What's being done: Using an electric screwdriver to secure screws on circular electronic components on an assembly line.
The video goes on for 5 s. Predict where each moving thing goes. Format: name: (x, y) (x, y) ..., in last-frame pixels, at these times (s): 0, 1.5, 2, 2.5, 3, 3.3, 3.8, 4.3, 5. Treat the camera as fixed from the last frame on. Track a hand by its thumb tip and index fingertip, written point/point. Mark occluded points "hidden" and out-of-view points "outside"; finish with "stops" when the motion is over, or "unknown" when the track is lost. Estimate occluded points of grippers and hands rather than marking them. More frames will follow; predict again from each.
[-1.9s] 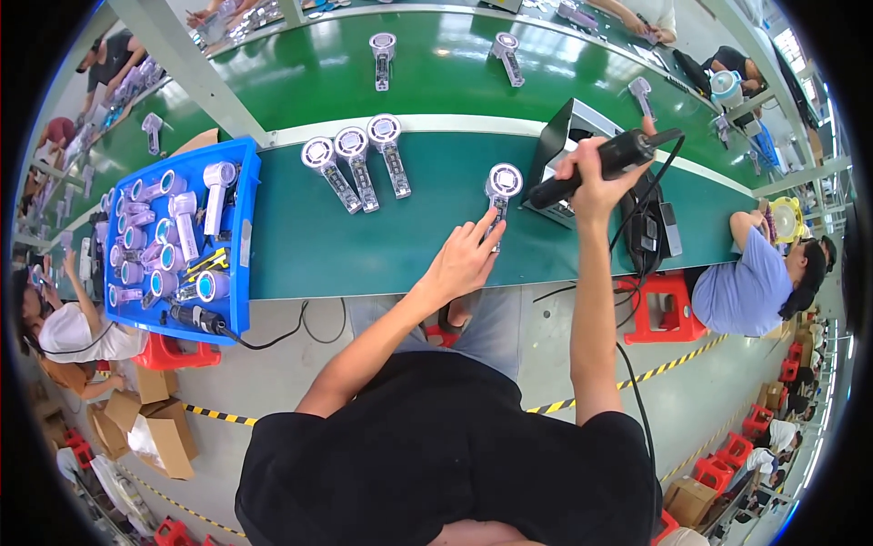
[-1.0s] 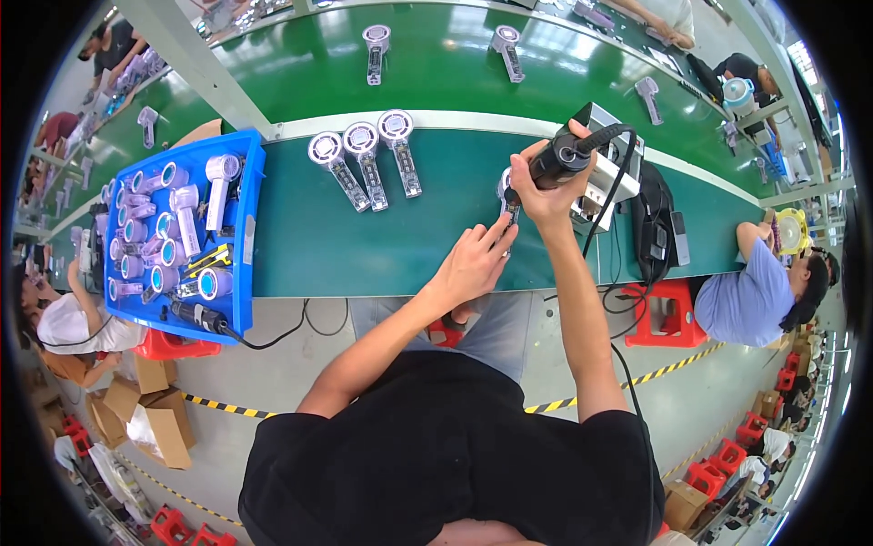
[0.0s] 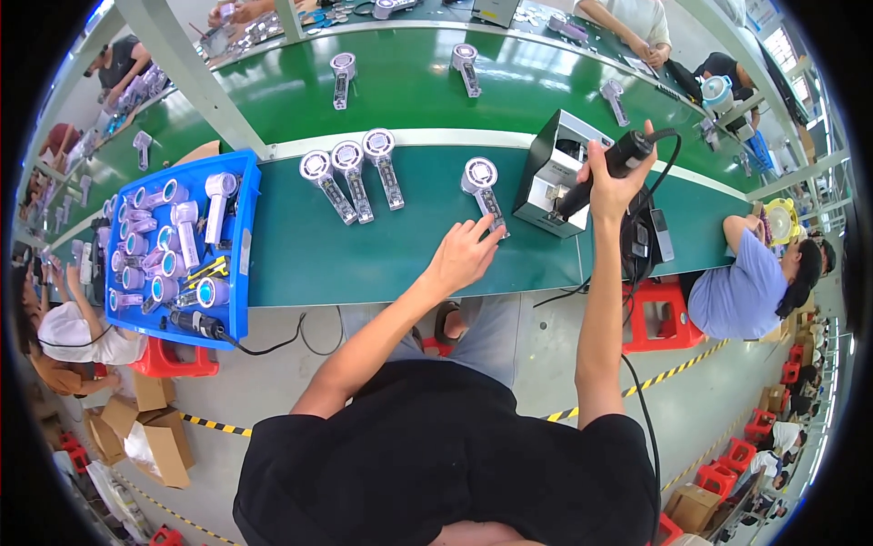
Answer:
black electric screwdriver: (604, 172) (613, 169) (575, 195) (570, 207) (627, 173) (617, 173) (567, 199) (557, 215) (598, 240)
left hand: (492, 249)/(502, 230) (486, 249)/(500, 231) (486, 249)/(500, 232) (487, 251)/(500, 232) (489, 250)/(502, 220) (491, 249)/(504, 218) (492, 250)/(504, 219) (490, 248)/(503, 219) (489, 226)/(492, 203)
right hand: (591, 144)/(644, 124) (603, 138)/(657, 120) (557, 174)/(617, 148) (551, 192)/(606, 164) (616, 144)/(673, 130) (604, 143)/(658, 125) (548, 180)/(611, 150) (525, 205)/(584, 174) (596, 219)/(635, 202)

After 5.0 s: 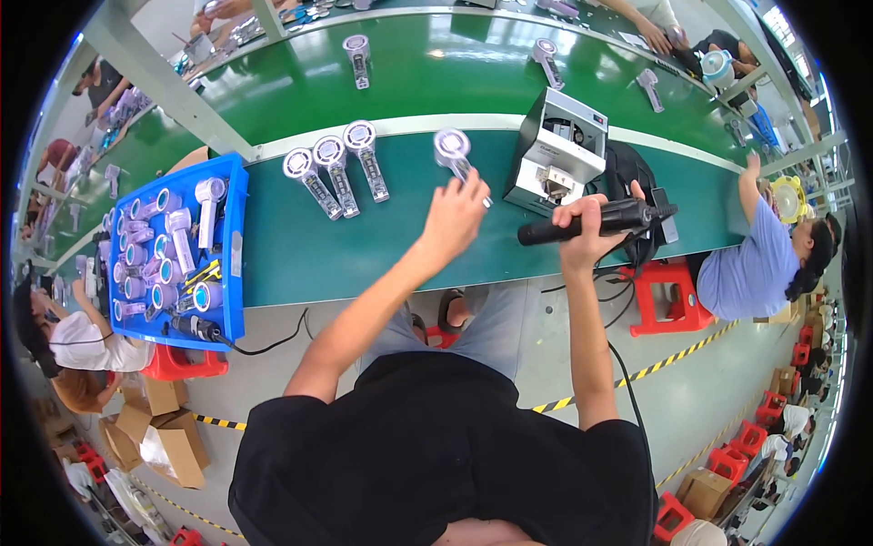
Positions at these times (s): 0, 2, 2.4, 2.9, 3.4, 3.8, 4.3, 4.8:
black electric screwdriver: (593, 222) (634, 284) (609, 272) (615, 239) (657, 274) (621, 155) (601, 142) (534, 129)
lilac handheld fan: (460, 164) (351, 63) stops
lilac handheld fan: (357, 60) (357, 60) (357, 60) (357, 60) (357, 60) (471, 147) (470, 177) (468, 178)
left hand: (480, 211)/(482, 187) (357, 326)/(358, 330) (398, 323)/(396, 325) (399, 330)/(397, 333) (419, 317)/(414, 323) (460, 205)/(476, 175) (475, 238)/(484, 209) (477, 235)/(478, 199)
right hand: (589, 200)/(632, 180) (686, 287)/(683, 276) (650, 259)/(655, 239) (652, 224)/(650, 208) (674, 252)/(728, 259) (596, 128)/(667, 109) (587, 106)/(638, 83) (506, 105)/(570, 71)

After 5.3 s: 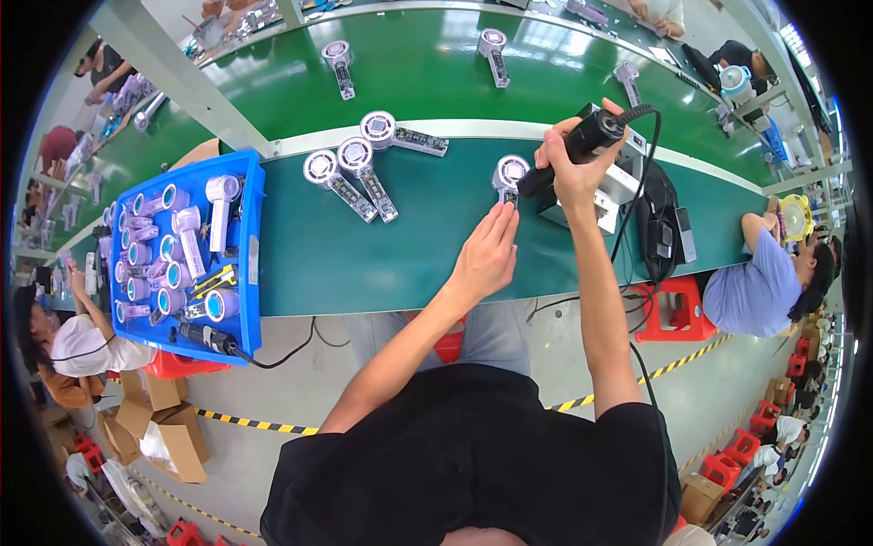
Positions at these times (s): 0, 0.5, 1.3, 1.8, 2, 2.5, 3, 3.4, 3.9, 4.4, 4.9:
black electric screwdriver: (574, 150) (618, 182) (670, 188) (652, 177) (629, 170) (582, 149) (573, 149) (569, 158) (590, 155) (559, 143) (685, 177)
lilac handheld fan: (494, 56) (494, 56) (494, 56) (454, 89) (429, 127) (420, 157) (416, 163) stops
left hand: (510, 248)/(515, 212) (492, 193)/(495, 160) (468, 84)/(463, 66) (449, 111)/(447, 99) (432, 166)/(429, 144) (442, 194)/(438, 164) (504, 252)/(510, 218) stops
right hand: (548, 131)/(604, 101) (604, 156)/(668, 143) (645, 165)/(707, 149) (638, 149)/(689, 124) (613, 146)/(678, 125) (551, 129)/(610, 95) (539, 136)/(590, 100) (532, 148)/(584, 110) (566, 131)/(621, 111) (525, 136)/(567, 104) (690, 138)/(738, 178)

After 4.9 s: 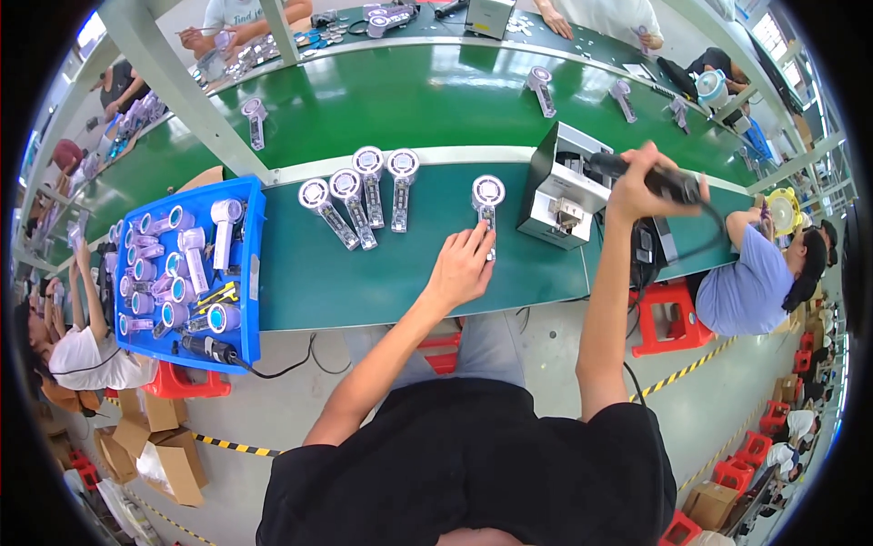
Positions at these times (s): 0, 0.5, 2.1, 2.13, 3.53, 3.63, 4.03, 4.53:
black electric screwdriver: (647, 176) (630, 182) (513, 165) (512, 165) (573, 194) (571, 193) stops
right hand: (647, 139)/(699, 169) (615, 154)/(679, 137) (480, 154)/(522, 120) (480, 155)/(522, 121) (556, 173)/(607, 145) (553, 173)/(602, 145) (544, 173)/(594, 144) (540, 177)/(590, 148)

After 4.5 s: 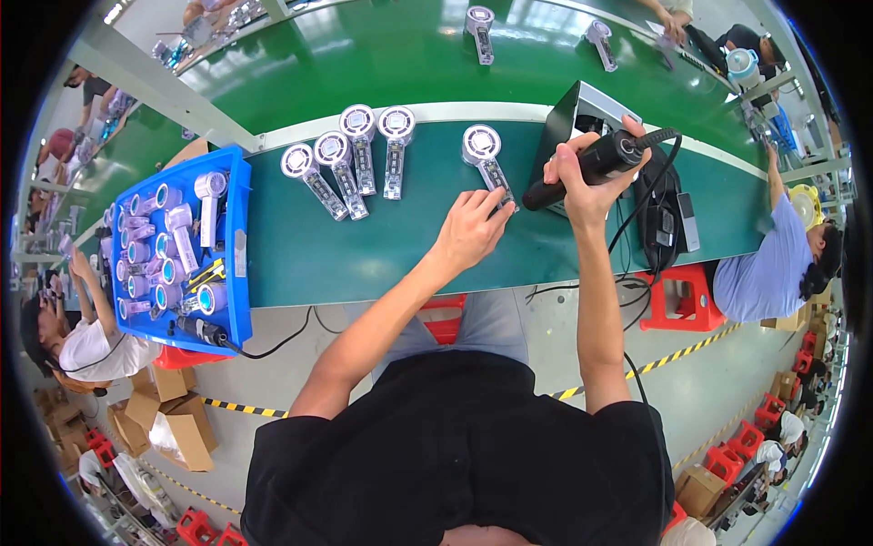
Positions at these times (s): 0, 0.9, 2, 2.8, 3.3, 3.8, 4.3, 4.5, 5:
black electric screwdriver: (585, 167) (619, 170) (663, 165) (633, 165) (643, 162) (646, 165) (626, 169) (603, 177) (573, 180)
left hand: (504, 219)/(510, 205) (500, 220)/(510, 203) (502, 218)/(510, 186) (502, 217)/(511, 186) unknown
right hand: (557, 145)/(618, 117) (599, 138)/(664, 115) (652, 122)/(719, 113) (621, 130)/(694, 110) (633, 125)/(695, 104) (635, 129)/(705, 111) (619, 135)/(679, 112) (584, 150)/(660, 120) (543, 155)/(620, 116)

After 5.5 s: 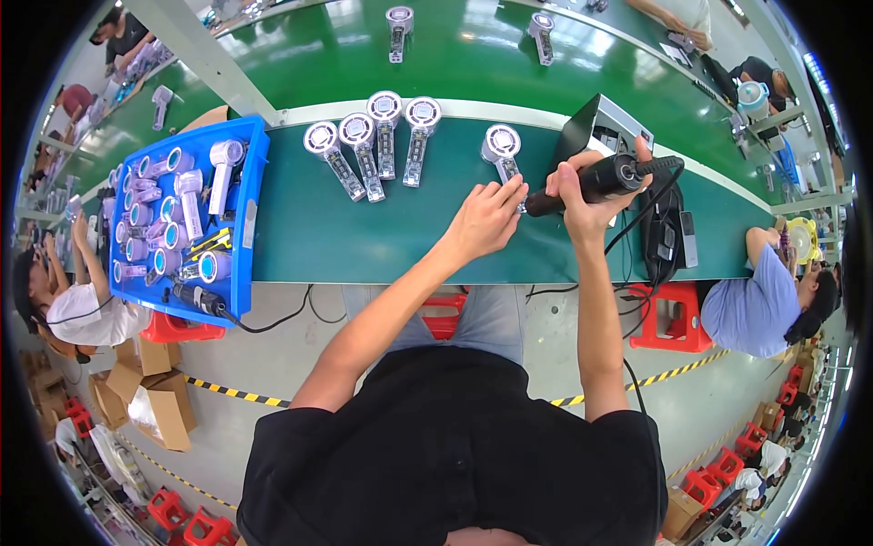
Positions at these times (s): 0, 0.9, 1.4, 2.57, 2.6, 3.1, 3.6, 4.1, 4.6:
black electric screwdriver: (585, 186) (575, 187) (575, 184) (639, 239) (639, 240) (660, 269) (699, 219) (652, 167) (618, 167)
lilac handheld fan: (506, 162) (501, 157) (506, 159) (435, 51) stops
lilac handheld fan: (398, 33) (398, 33) (398, 33) (331, 32) (340, 29) (460, 15) (509, 126) (448, 147) (443, 155)
lilac handheld fan: (542, 37) (542, 37) (542, 37) (542, 37) (542, 37) (494, 16) (526, 151) (503, 190) (512, 183)
left hand: (515, 216)/(525, 188) (513, 212)/(523, 196) (528, 218)/(531, 184) (348, 50)/(340, 44) (357, 43)/(350, 37) (493, 38)/(467, 30) (507, 172)/(495, 152) (482, 178)/(451, 173) (513, 242)/(510, 195)
right hand: (559, 163)/(632, 134) (536, 173)/(581, 146) (553, 161)/(612, 142) (623, 225)/(676, 217) (623, 225)/(676, 218) (637, 257)/(699, 259) (693, 192)/(744, 202) (639, 135)/(690, 115) (610, 137)/(670, 116)

